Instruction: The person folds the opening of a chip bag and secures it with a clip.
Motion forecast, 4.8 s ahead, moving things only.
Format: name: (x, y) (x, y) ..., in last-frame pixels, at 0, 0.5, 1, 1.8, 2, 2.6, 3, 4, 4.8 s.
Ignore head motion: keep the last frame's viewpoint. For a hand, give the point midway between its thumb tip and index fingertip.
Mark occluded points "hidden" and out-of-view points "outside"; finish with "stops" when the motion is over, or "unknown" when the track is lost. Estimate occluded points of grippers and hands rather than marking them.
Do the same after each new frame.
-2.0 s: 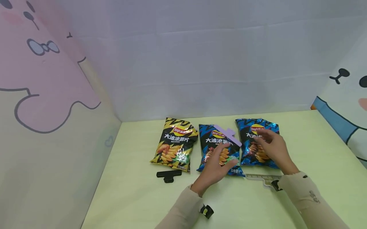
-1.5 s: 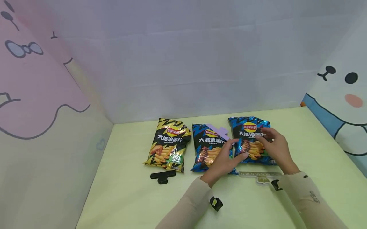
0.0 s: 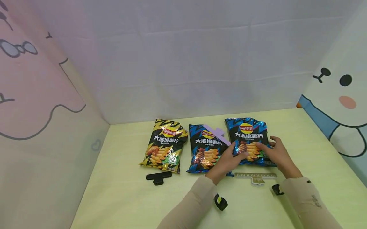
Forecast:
blue chip bag: (248, 141) (251, 141) (251, 142) (256, 139) (256, 138) (252, 135) (237, 139) (203, 177) (195, 190)
right hand: (265, 139) (266, 140) (267, 140) (273, 139) (274, 138) (269, 137) (253, 142) (218, 184) (214, 196)

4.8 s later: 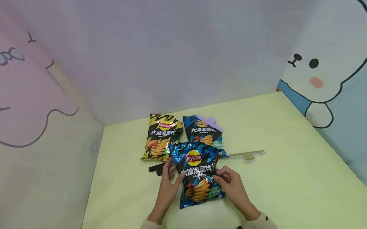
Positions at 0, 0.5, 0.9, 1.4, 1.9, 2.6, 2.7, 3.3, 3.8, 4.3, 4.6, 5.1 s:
blue chip bag: (197, 174) (196, 177) (196, 177) (198, 177) (198, 177) (199, 176) (198, 177) (200, 179) (201, 181) (201, 179) stops
left hand: (178, 162) (186, 144) (189, 146) (191, 147) (193, 149) (192, 149) (191, 149) (190, 154) (195, 154) stops
right hand: (214, 176) (212, 178) (211, 162) (213, 159) (214, 155) (214, 154) (214, 155) (212, 157) (213, 158) (213, 157) (215, 157) (239, 152)

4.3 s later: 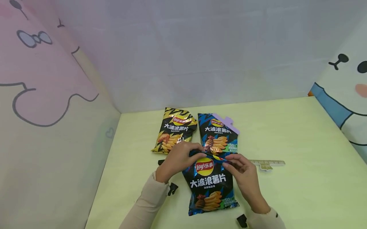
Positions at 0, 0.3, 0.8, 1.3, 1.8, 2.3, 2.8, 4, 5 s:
clear long bag clip: (265, 163) (265, 163) (265, 163) (264, 164) (266, 166) (264, 164) (269, 161) (256, 154) (228, 153)
right hand: (225, 161) (227, 161) (254, 159) (275, 170) (272, 171) (270, 170) (270, 160) (260, 159) (233, 153)

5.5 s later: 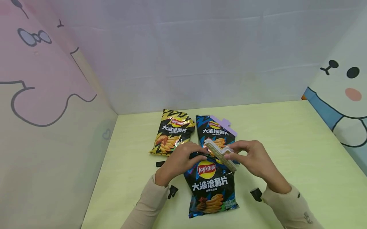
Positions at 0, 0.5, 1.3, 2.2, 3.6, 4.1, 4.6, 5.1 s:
blue chip bag: (210, 185) (212, 188) (211, 186) (213, 186) (216, 178) (218, 171) (227, 163) (235, 154)
clear long bag clip: (221, 155) (220, 162) (220, 161) (223, 162) (230, 158) (233, 154) (242, 144) (249, 134)
left hand: (206, 157) (202, 152) (195, 152) (196, 149) (203, 169) (203, 170) (209, 176) (214, 178)
right hand: (224, 153) (221, 159) (221, 158) (222, 160) (229, 152) (232, 146) (240, 135) (250, 127)

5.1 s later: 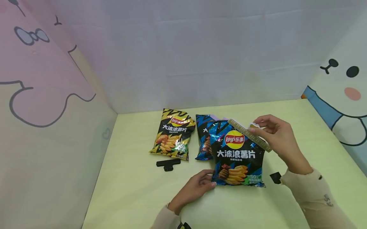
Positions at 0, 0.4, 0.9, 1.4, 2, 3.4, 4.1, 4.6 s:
blue chip bag: (236, 154) (245, 150) (251, 142) (255, 137) (262, 137) stops
clear long bag clip: (250, 134) (259, 130) (263, 122) (266, 118) (271, 118) (268, 121) stops
left hand: (215, 177) (222, 174) (230, 168) (236, 163) (246, 162) (251, 160) (249, 159) (227, 144)
right hand: (251, 126) (262, 125) (266, 117) (266, 112) (273, 113) (270, 115) (269, 118) (261, 116)

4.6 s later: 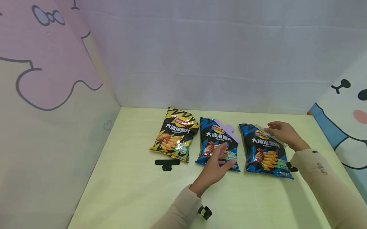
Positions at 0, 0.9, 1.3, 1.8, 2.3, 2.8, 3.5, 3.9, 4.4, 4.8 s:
left hand: (230, 151) (201, 139) (192, 138) (181, 138) (168, 134) (161, 135) stops
right hand: (266, 126) (239, 122) (228, 125) (216, 127) (200, 131) (194, 132) (191, 135) stops

